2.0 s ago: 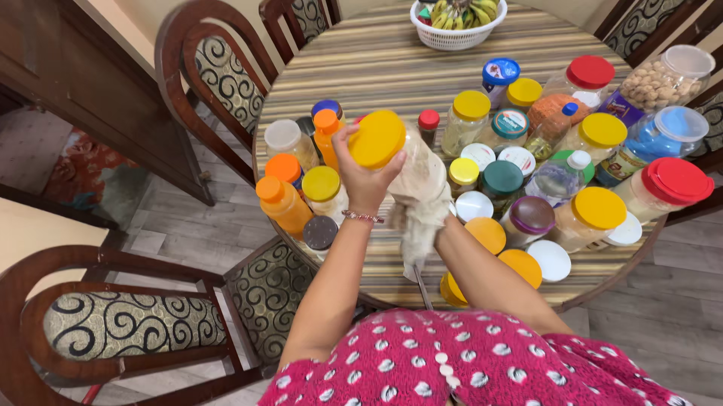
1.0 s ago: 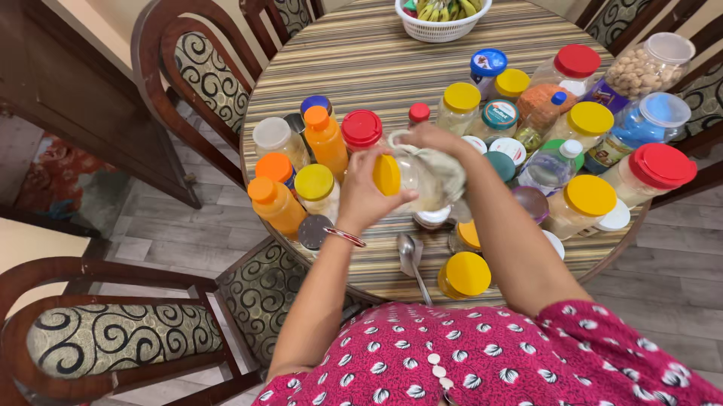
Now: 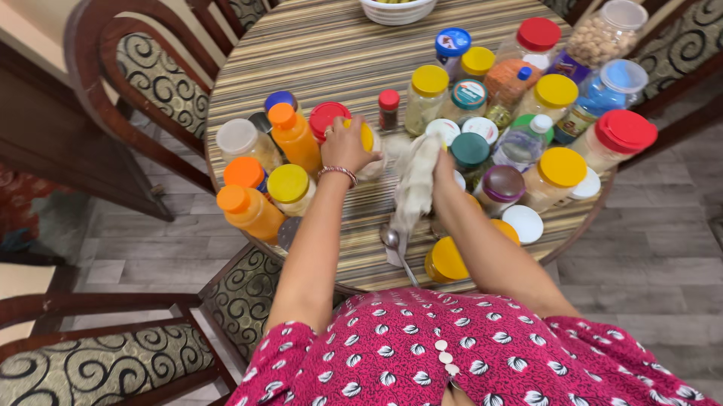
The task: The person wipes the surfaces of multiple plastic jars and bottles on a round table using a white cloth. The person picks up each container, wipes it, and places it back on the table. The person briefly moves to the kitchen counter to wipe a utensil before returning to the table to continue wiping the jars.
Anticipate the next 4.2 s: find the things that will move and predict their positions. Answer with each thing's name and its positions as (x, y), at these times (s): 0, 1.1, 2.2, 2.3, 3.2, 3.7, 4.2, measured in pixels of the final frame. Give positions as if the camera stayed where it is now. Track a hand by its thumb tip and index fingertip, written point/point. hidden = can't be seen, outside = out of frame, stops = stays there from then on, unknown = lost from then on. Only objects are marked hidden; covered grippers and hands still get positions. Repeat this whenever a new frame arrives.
white cloth: (416, 180) (395, 167) (389, 195) (391, 194) (406, 197) (425, 180) (413, 177)
Nutella jar with white lid: hidden hidden (366, 163) (367, 165) (380, 165) (357, 146) (353, 146)
left hand: (379, 159)/(361, 123) (417, 191)/(397, 166) (384, 163)/(351, 147) (386, 164)/(351, 148) (399, 177)/(359, 148) (341, 144)/(333, 130) (318, 142)/(347, 120)
right hand: (433, 143)/(418, 144) (391, 183)/(402, 155) (398, 159)/(402, 141) (401, 155)/(401, 144) (419, 145)/(392, 150) (448, 139)/(424, 135) (433, 135)/(404, 130)

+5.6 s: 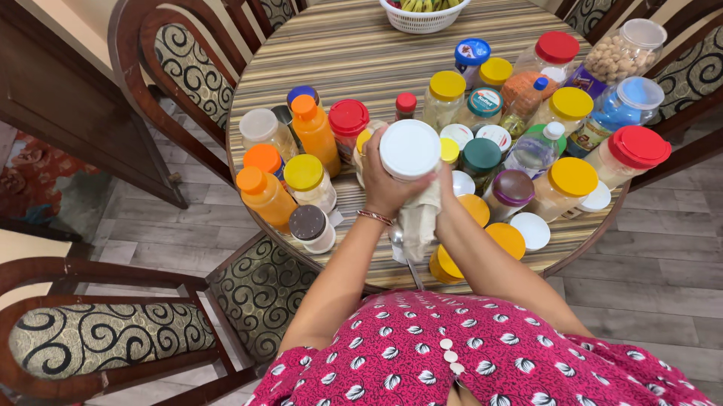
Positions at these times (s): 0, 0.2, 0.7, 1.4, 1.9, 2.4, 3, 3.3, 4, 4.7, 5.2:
white cloth: (419, 220) (404, 224) (406, 220) (448, 188) (489, 183) (458, 189) (451, 184) (463, 144) (435, 202) (449, 200) (411, 237)
Nutella jar with white lid: (408, 156) (380, 157) (368, 189) (360, 195) stops
small glass jar with bright yellow lid: (447, 153) (447, 153) (447, 153) (447, 153) (443, 143) (450, 130) (441, 181) (427, 150) (427, 150) (428, 152) (409, 160)
left hand: (433, 175)/(384, 130) (402, 163)/(363, 135) (387, 193)/(350, 177) (425, 170)/(410, 146) (451, 160)/(436, 137) (452, 132)/(437, 117) (447, 191)/(434, 162) (446, 172)/(412, 144) (399, 133)/(403, 130) (416, 143)/(413, 119) (428, 175)/(385, 145)
right hand: (426, 148)/(405, 146) (419, 165)/(404, 168) (423, 187)/(420, 196) (482, 160)/(478, 163) (528, 158)/(515, 158) (497, 150)/(487, 146) (426, 124)/(434, 137) (481, 102)/(468, 110) (449, 133)/(430, 136) (450, 120)/(434, 120) (420, 173)/(403, 172)

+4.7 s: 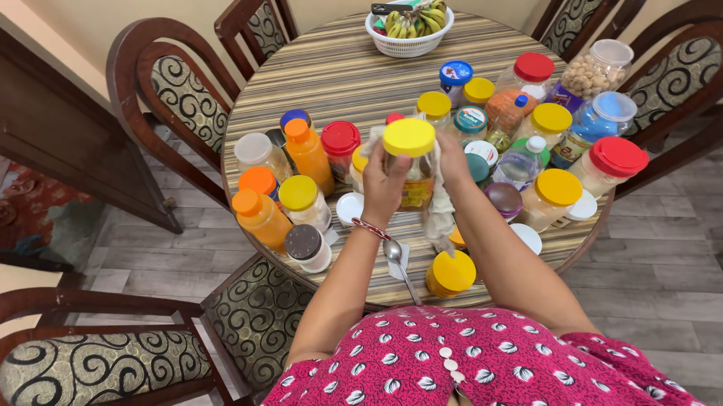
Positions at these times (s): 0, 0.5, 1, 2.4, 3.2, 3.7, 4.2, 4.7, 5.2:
white cloth: (439, 209) (405, 246) (405, 248) (485, 220) outside outside hidden hidden hidden
small glass jar with bright yellow lid: (410, 164) (396, 172) (359, 226) (372, 241) hidden hidden hidden hidden hidden
steel spoon: (401, 268) (401, 268) (401, 268) (481, 185) outside hidden hidden hidden hidden
left hand: (402, 155)/(398, 133) (416, 185)/(373, 158) (379, 237)/(349, 217) (465, 215)/(463, 207) outside outside unknown
right hand: (436, 132)/(421, 133) (410, 183)/(394, 183) (385, 222)/(404, 222) (481, 193)/(490, 179) outside unknown

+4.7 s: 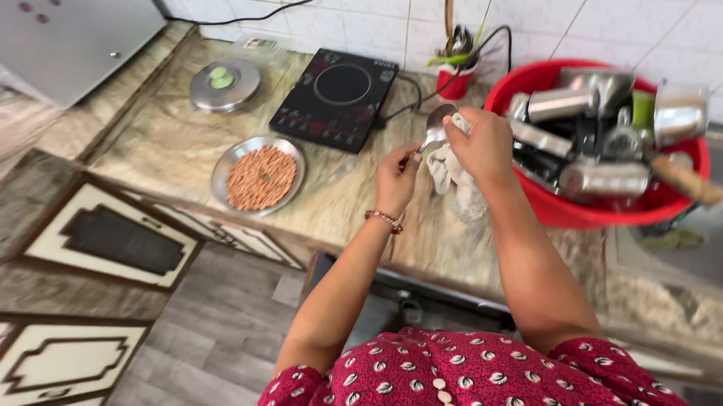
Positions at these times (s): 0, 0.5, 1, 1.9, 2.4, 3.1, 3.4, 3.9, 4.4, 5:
white cloth: (454, 175) (509, 44) (489, 73) (411, 160) (361, 230) (308, 200) (302, 197) (300, 205) (297, 338) outside
steel spoon: (430, 134) (500, 0) (476, 20) (475, 34) hidden hidden hidden hidden hidden hidden
steel plate of peanuts: (259, 176) (259, 176) (259, 176) (259, 176) (300, 172) (258, 143) (250, 122) (250, 122) (250, 122) hidden
left hand: (419, 154)/(419, 144) (482, 36)/(488, 15) (470, 49)/(472, 33) (390, 101)/(384, 93) (315, 192)/(310, 198) (256, 162)/(250, 173) (256, 157)/(257, 157) (264, 183)/(256, 169) (245, 338)/(238, 318) outside
right hand: (446, 119)/(457, 124) outside (484, 25)/(484, 21) (389, 105)/(389, 105) (337, 184)/(341, 180) (288, 159)/(290, 154) (275, 158)/(273, 152) (270, 168)/(266, 169) (243, 330)/(238, 329) outside

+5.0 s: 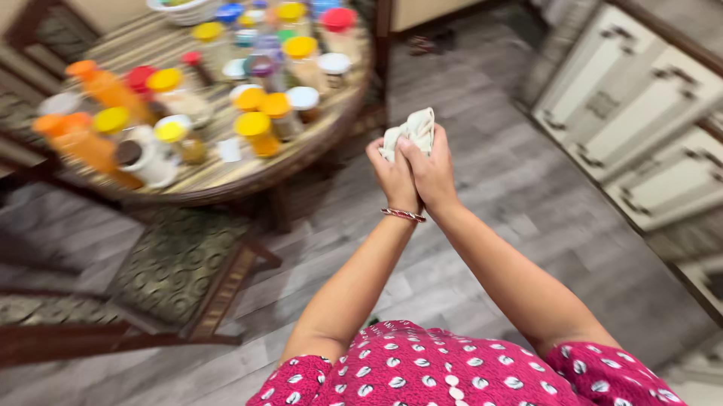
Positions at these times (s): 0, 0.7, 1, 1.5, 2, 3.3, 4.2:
white cloth: (409, 134) (278, 117) (225, 73) (279, 90) (254, 101) outside outside
small white paper scrap: (230, 149) (230, 149) (230, 149) (259, 148) (245, 113) outside outside
left hand: (400, 140)/(392, 139) (262, 114)/(266, 111) (237, 135)/(231, 131) (246, 136)/(233, 134) (228, 96)/(226, 102) outside outside
right hand: (406, 141)/(416, 124) (260, 107)/(253, 96) (232, 85)/(224, 68) (242, 103)/(246, 90) (221, 79)/(236, 90) outside outside

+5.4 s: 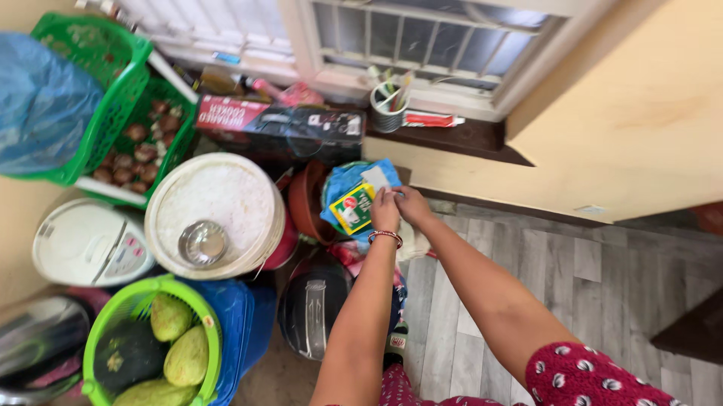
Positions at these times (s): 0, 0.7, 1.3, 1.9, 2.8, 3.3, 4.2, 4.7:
white cloth: (411, 240) outside hidden hidden hidden hidden hidden hidden
left hand: (389, 189)/(384, 187) (696, 357)/(712, 348) unknown
right hand: (393, 192)/(393, 189) outside unknown

